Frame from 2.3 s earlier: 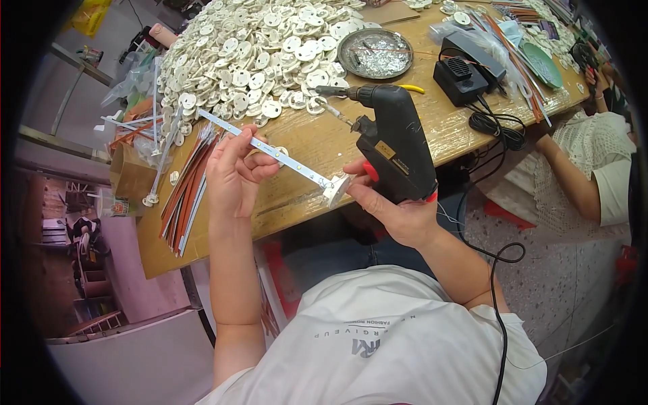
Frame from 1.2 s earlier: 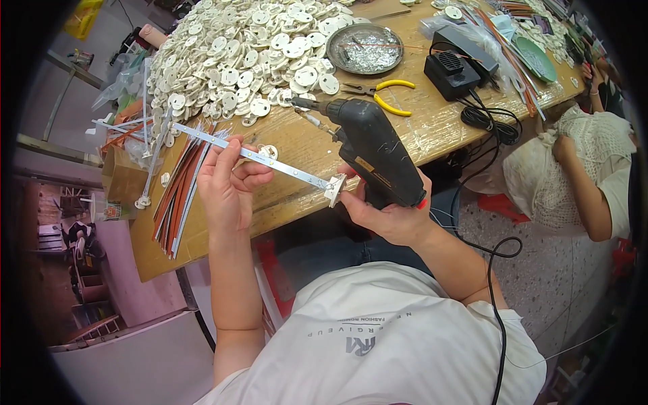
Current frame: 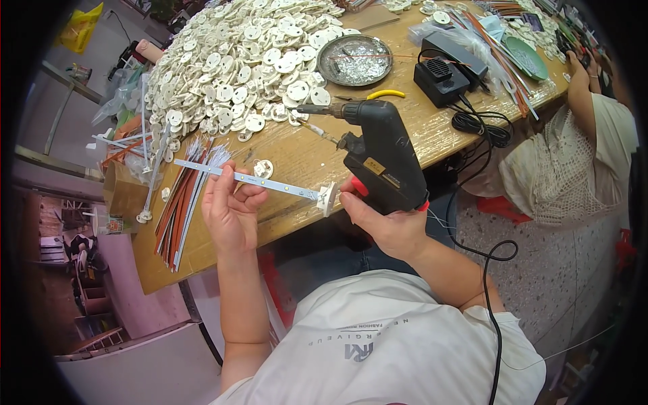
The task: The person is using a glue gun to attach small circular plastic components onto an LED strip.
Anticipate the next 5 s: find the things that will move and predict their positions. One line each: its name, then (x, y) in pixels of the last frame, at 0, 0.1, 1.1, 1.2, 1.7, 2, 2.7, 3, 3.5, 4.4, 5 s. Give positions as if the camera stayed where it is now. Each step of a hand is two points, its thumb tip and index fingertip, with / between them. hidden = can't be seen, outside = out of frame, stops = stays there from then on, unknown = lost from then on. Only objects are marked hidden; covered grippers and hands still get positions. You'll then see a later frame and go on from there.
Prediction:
black glue gun with red trigger: (387, 155) (384, 155) (416, 136) (411, 134) (405, 138) (408, 159) (385, 184) (383, 185) (419, 169) (424, 191) (448, 134)
LED strip with round white base: (251, 179) (250, 181) (248, 224) (250, 224) (239, 205) (255, 193) (267, 190) (259, 191) (239, 200) (243, 197) (211, 164)
left hand: (221, 171)/(230, 162) (219, 173)/(227, 163) (286, 214)/(286, 197) (286, 217)/(286, 200) (266, 204)/(268, 187) (267, 194)/(274, 182) (276, 190)/(281, 183) (274, 192)/(280, 184) (265, 202)/(267, 189) (271, 194)/(275, 186) (277, 176)/(276, 163)
right hand: (345, 200)/(345, 189) (344, 199)/(346, 184) (366, 179)/(376, 153) (367, 177)/(378, 146) (368, 175)/(366, 159) (363, 204)/(361, 178) (345, 220)/(358, 179) (348, 219)/(357, 183) (368, 199)/(370, 177) (352, 224)/(361, 200) (407, 165)/(409, 135)

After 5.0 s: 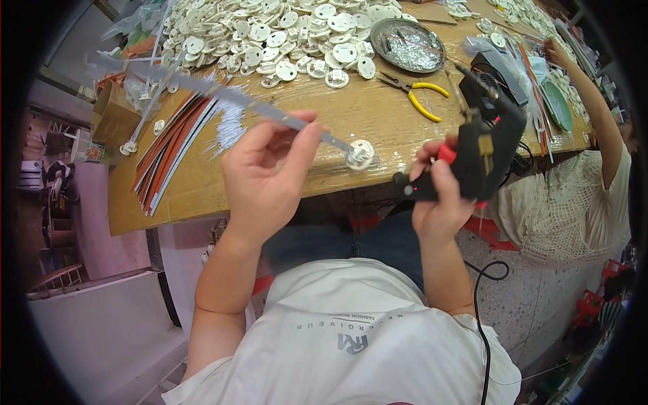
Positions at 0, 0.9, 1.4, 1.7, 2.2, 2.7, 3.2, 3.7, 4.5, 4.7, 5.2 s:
black glue gun with red trigger: (488, 147) (467, 117) (464, 117) (464, 117) (458, 117) (457, 117) (458, 117) (457, 115) (430, 112) (414, 109) (407, 110)
LED strip with round white base: (235, 97) (299, 50) (293, 48) (291, 42) (304, 43) (302, 45) (303, 42) (318, 40) (229, 64) outside (546, 30)
left hand: (311, 131)/(311, 117) (343, 128)/(340, 121) (342, 128)/(338, 125) (342, 129)/(335, 128) (345, 131)/(340, 130) (346, 132)/(340, 131) (347, 131)/(339, 132) (349, 132)/(344, 132) (338, 108)/(336, 104) (381, 4)/outside (539, 63)/(525, 52)
right hand: (442, 162)/(449, 134) (445, 137)/(430, 127) (442, 138)/(428, 117) (441, 139)/(430, 133) (437, 141)/(426, 122) (436, 142)/(426, 122) (436, 142)/(426, 122) (436, 140)/(425, 121) (409, 138)/(400, 136) (397, 141)/(398, 138) (394, 137)/(399, 141)

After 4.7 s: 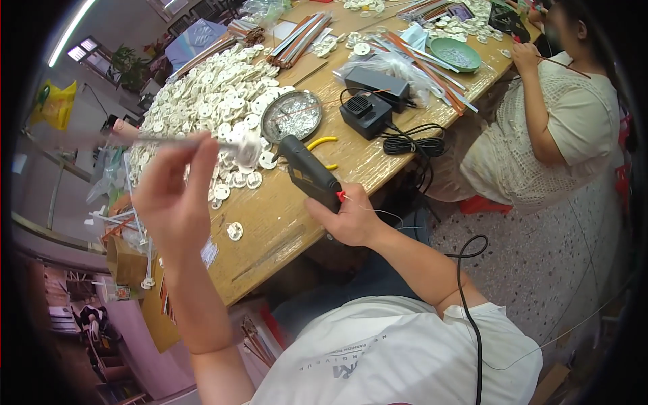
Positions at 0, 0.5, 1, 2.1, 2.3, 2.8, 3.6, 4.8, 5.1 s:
black glue gun with red trigger: (310, 173) (304, 178) (302, 181) (307, 187) (306, 190) (299, 183) (303, 182) stops
LED strip with round white base: (147, 140) (368, 11) (371, 16) (368, 23) (375, 22) (377, 10) (367, 51) (390, 43) (386, 40)
left hand: (208, 152)/(205, 143) (383, 48)/(371, 47) (391, 63)/(377, 62) (394, 91)/(370, 84) (396, 93)/(374, 83) (385, 62)/(374, 52) (367, 41)/(373, 44) (389, 72)/(394, 69) (392, 72)/(392, 72)

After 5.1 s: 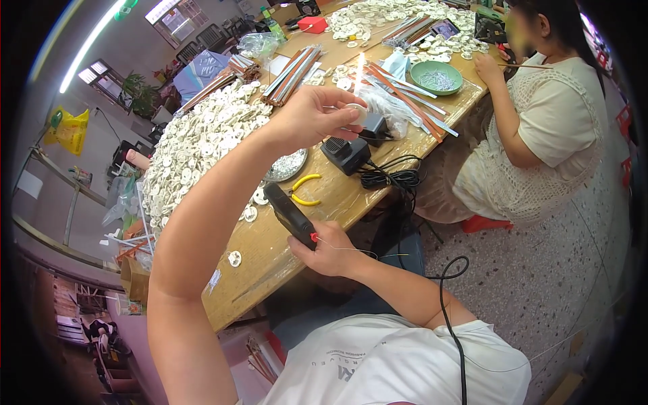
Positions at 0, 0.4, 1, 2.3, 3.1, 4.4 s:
black glue gun with red trigger: (291, 215) (291, 215) (294, 219) (280, 186) (256, 198) hidden
LED strip with round white base: (359, 77) (365, 59) (424, 146) (441, 261) (441, 261) (408, 273)
left hand: (361, 112)/(364, 109) (355, 102)/(354, 96) (364, 102)/(367, 90) (275, 265)/(261, 238) (284, 250)/(269, 235) (231, 255)/(209, 236)
right hand: (290, 239)/(302, 238) (291, 241)/(298, 232) (290, 241)/(298, 235) (270, 208)/(267, 206) (382, 322)/(392, 322) (415, 262)/(422, 265)

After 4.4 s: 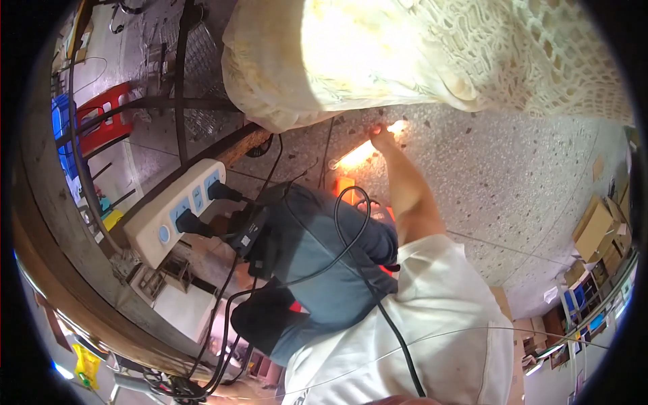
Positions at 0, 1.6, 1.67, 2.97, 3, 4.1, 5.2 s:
LED strip with round white base: (367, 150) (514, 320) outside hidden hidden hidden hidden
left hand: (202, 380)/(184, 382) (214, 354)/(196, 352) (216, 356)/(195, 352) (216, 356)/(194, 353) stops
right hand: (367, 130)/(378, 125) (522, 311)/(548, 329) unknown

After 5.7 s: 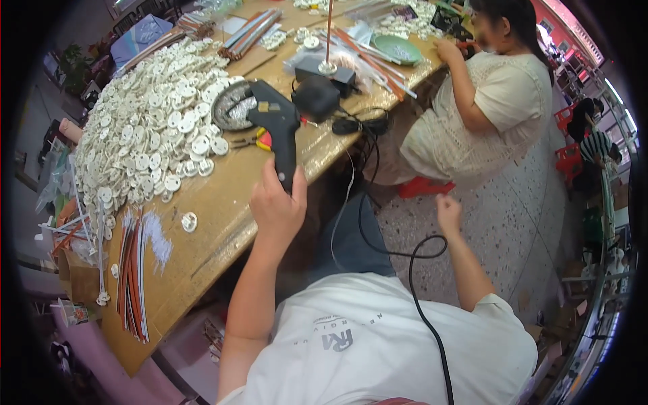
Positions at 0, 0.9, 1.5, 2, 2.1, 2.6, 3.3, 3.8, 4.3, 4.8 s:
black glue gun with red trigger: (274, 114) (241, 134) (362, 129) (331, 124) (307, 122) (279, 150) (250, 114) (271, 130) (274, 142) (277, 139)
round white plastic disc: (189, 222) (189, 222) (189, 222) (189, 222) (189, 222) (189, 222) (189, 222) (189, 222) (216, 242) (215, 244)
left hand: (300, 171)/(279, 159) (274, 205)/(244, 188) (353, 229)/(330, 200) (319, 264)/(310, 251) (345, 270)/(339, 253) (437, 233)/(438, 225) (413, 294)/(410, 270) (202, 232)/(182, 220) (228, 250)/(212, 239) (228, 250)/(210, 238)
right hand: (439, 195)/(438, 204) (385, 223)/(375, 219) (382, 152)/(348, 155) (343, 158)/(308, 153) (318, 155)/(288, 154) (283, 183)/(274, 181) (248, 155)/(233, 144) (275, 170)/(262, 150) (279, 182)/(269, 155) (282, 181)/(270, 152)

